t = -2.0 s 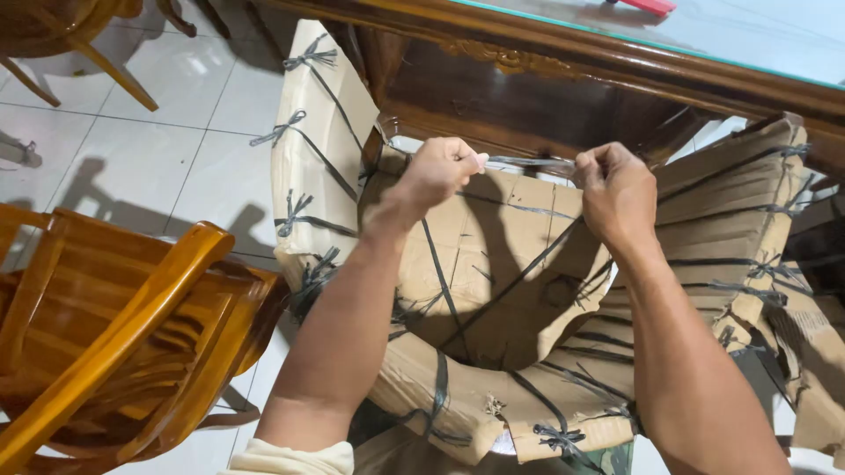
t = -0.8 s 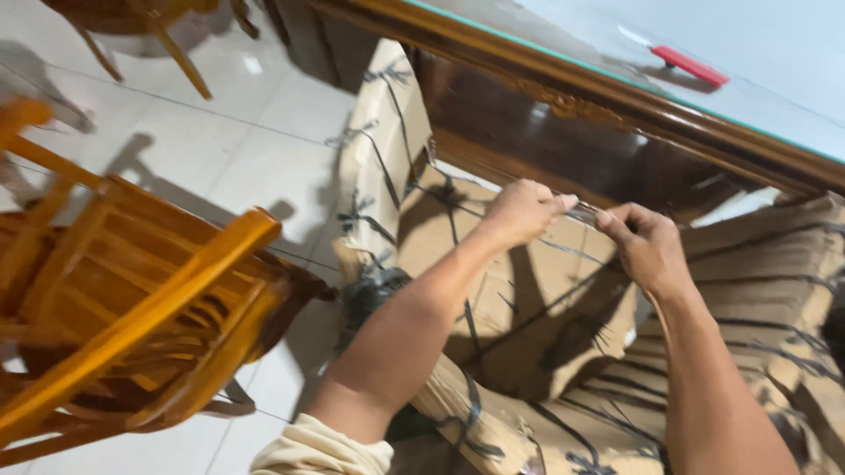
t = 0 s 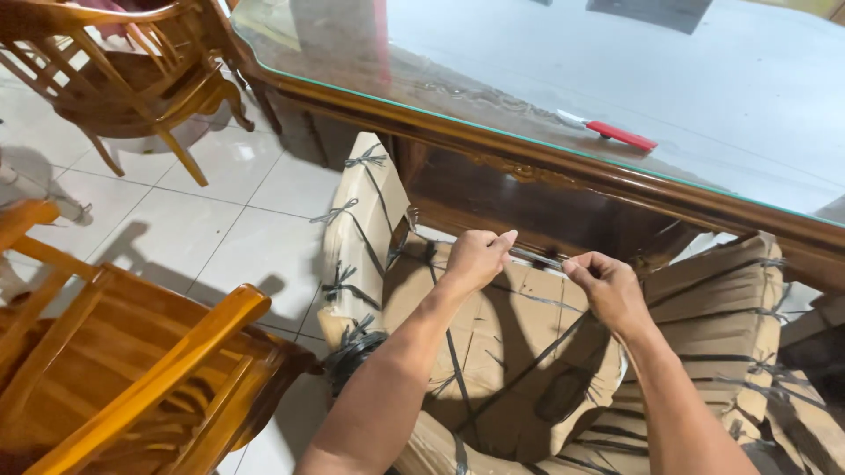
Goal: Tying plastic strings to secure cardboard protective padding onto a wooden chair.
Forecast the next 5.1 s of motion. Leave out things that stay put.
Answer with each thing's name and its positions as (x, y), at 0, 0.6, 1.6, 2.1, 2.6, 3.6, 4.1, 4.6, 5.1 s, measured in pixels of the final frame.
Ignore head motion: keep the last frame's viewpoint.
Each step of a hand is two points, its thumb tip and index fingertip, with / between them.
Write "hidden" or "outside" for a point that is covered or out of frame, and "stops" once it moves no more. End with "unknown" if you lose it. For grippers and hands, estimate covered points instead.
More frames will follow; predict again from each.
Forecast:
dark gray plastic string: (537, 257) (544, 253) (427, 252) (399, 245) (386, 226) (366, 156) (364, 151) (354, 149) (353, 149)
left hand: (511, 244)/(507, 264) (514, 242)/(512, 241) (370, 258)/(375, 268) (392, 254)/(395, 251) (368, 216)/(370, 214) (375, 165)/(378, 169) (353, 141)/(363, 146) (336, 134)/(348, 144) (333, 137)/(346, 144)
right hand: (564, 271)/(563, 272) (572, 269)/(572, 269) (436, 258)/(432, 258) (410, 255)/(413, 260) (415, 249)/(420, 255) (357, 138)/(365, 152) (370, 153)/(374, 171) (367, 134)/(367, 152) (362, 121)/(362, 140)

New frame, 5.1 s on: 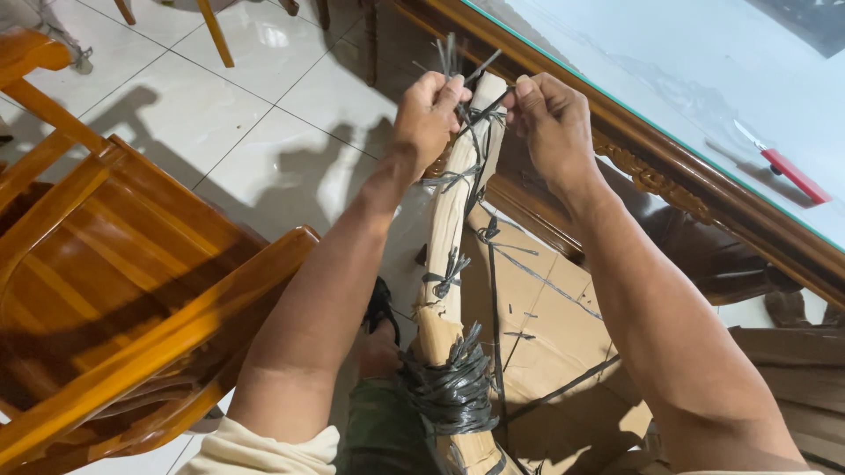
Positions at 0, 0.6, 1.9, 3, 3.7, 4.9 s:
dark gray plastic string: (483, 111) (514, 100) (473, 140) (493, 150) (485, 125) (475, 131)
left hand: (458, 83)/(466, 96) (475, 110)/(468, 107) (466, 103)/(466, 108) (465, 123)/(473, 123) (482, 137)/(483, 139) (463, 127)/(468, 98)
right hand: (521, 80)/(509, 106) (582, 65)/(560, 92) (479, 140)/(479, 146) (536, 164)/(537, 180) (491, 111)/(478, 108) (479, 127)/(477, 130)

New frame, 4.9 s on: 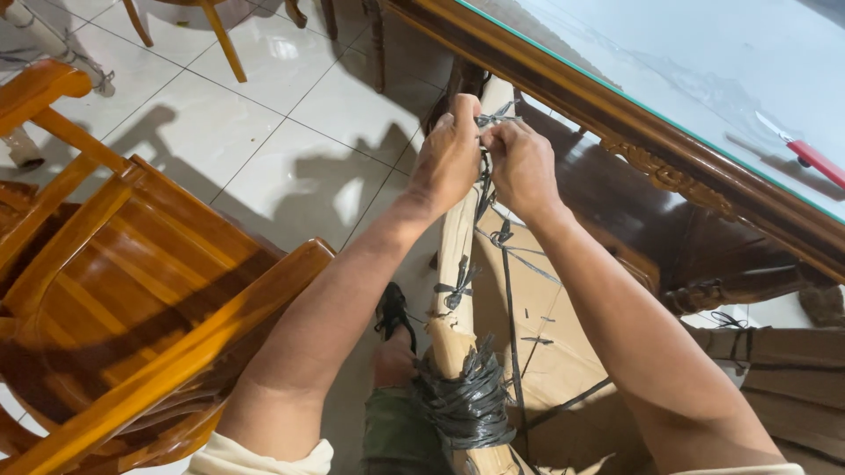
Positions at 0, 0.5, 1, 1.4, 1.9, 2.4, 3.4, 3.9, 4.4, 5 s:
dark gray plastic string: (483, 145) (486, 146) (482, 152) (514, 172) stops
dark gray plastic string: hidden hidden hidden hidden hidden (472, 376) (509, 372) (588, 324) (652, 308) (797, 386)
left hand: (471, 142)/(475, 113) (480, 152)/(482, 144) (460, 152)/(455, 148) (436, 217)/(432, 211) (439, 393)/(437, 371) (456, 418)/(453, 415) (532, 421)/(504, 365) (511, 337)/(512, 344) (532, 336)/(518, 319) (817, 358)/(809, 345)
right hand: (487, 141)/(485, 144) (491, 127)/(489, 149) (504, 157)/(506, 171) (535, 229)/(525, 233) (538, 365)/(509, 351) (490, 378)/(481, 360) (541, 373)/(522, 368) (652, 342)/(647, 352) (768, 311)/(750, 309) outside

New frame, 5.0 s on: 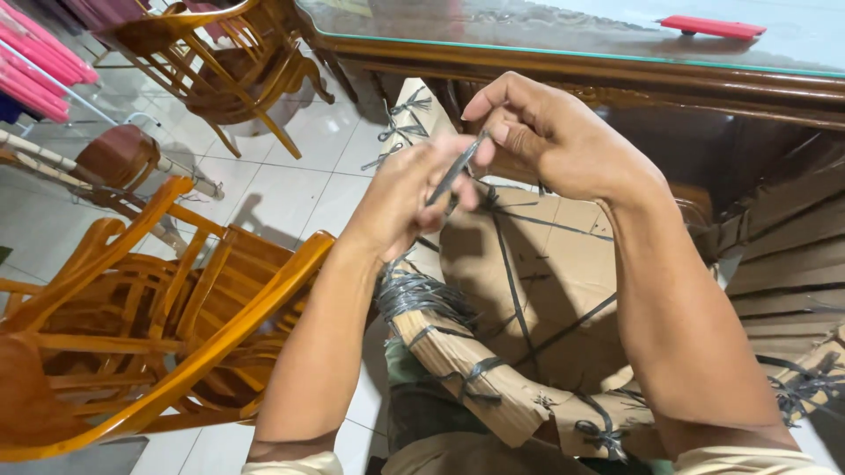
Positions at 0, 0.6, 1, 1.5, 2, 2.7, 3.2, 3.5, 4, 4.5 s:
dark gray plastic string: (458, 166) (526, 89) (558, 83) (436, 172) (448, 179) (467, 198) (474, 246) (473, 249) (397, 213) (440, 172)
left hand: (440, 143)/(479, 145) (370, 144)/(374, 155) (351, 138)/(356, 155) (440, 166)/(446, 170) (424, 193)/(426, 201) (378, 198)/(385, 207) (449, 273)/(447, 270) (443, 254)/(443, 255) (354, 184)/(369, 188) (409, 158)/(416, 161)
right hand: (491, 130)/(476, 117) (759, 24)/outside (816, 42)/(795, 50) (433, 170)/(422, 136) (488, 176)/(478, 167) (483, 198)/(485, 204) (473, 249)/(472, 250) (470, 252)/(468, 254) (495, 224)/(493, 233) (458, 174)/(470, 180)

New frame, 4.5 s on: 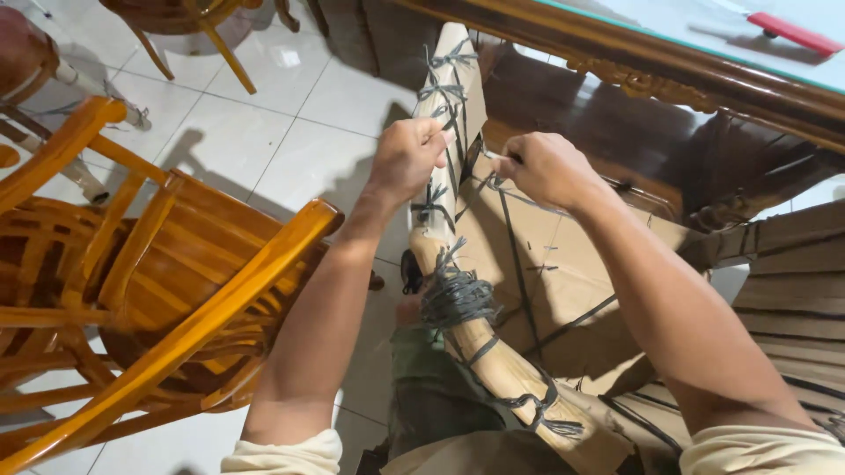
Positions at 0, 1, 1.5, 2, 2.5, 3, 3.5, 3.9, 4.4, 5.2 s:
dark gray plastic string: (481, 161) (462, 139) (437, 143) (425, 142) (424, 151) (436, 151) (435, 152) (441, 150) stops
left hand: (450, 140)/(453, 143) (453, 142)/(446, 165) (437, 137)/(427, 160) (424, 126)/(421, 152) (402, 119)/(403, 118) (422, 152)/(421, 154) (398, 169)/(397, 174) (412, 134)/(420, 152) (440, 163)/(439, 147) (416, 165)/(421, 162)
right hand: (501, 166)/(509, 174) (479, 126)/(482, 135) (439, 156)/(429, 115) (424, 156)/(422, 138) (436, 151)/(436, 160) (436, 146)/(436, 151) (461, 155)/(466, 162) (477, 134)/(478, 154) (446, 129)/(455, 142) (483, 108)/(481, 130)

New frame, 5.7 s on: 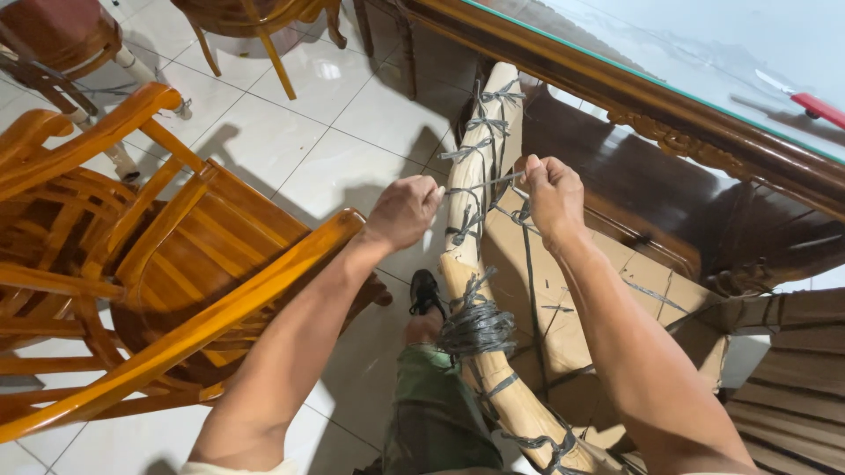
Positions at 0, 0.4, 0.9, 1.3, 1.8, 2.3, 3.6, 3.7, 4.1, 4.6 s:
dark gray plastic string: (475, 187) (484, 191) (474, 187) (469, 185) (458, 176) (466, 186) (463, 192) (462, 190) (460, 194) (464, 197)
left hand: (440, 193)/(430, 208) (459, 183)/(466, 195) (472, 199)/(473, 189) (474, 202)/(474, 202) (470, 176)/(453, 170) (464, 195)/(451, 163) (458, 191)/(455, 182) (458, 191)/(454, 187) (452, 196)/(450, 194) (451, 191)/(449, 193)
right hand: (533, 161)/(523, 185) (529, 180)/(523, 201) (472, 173)/(482, 187) (470, 182)/(463, 183) (469, 187)/(469, 190) (472, 185)/(472, 185) (467, 189)/(466, 190) stops

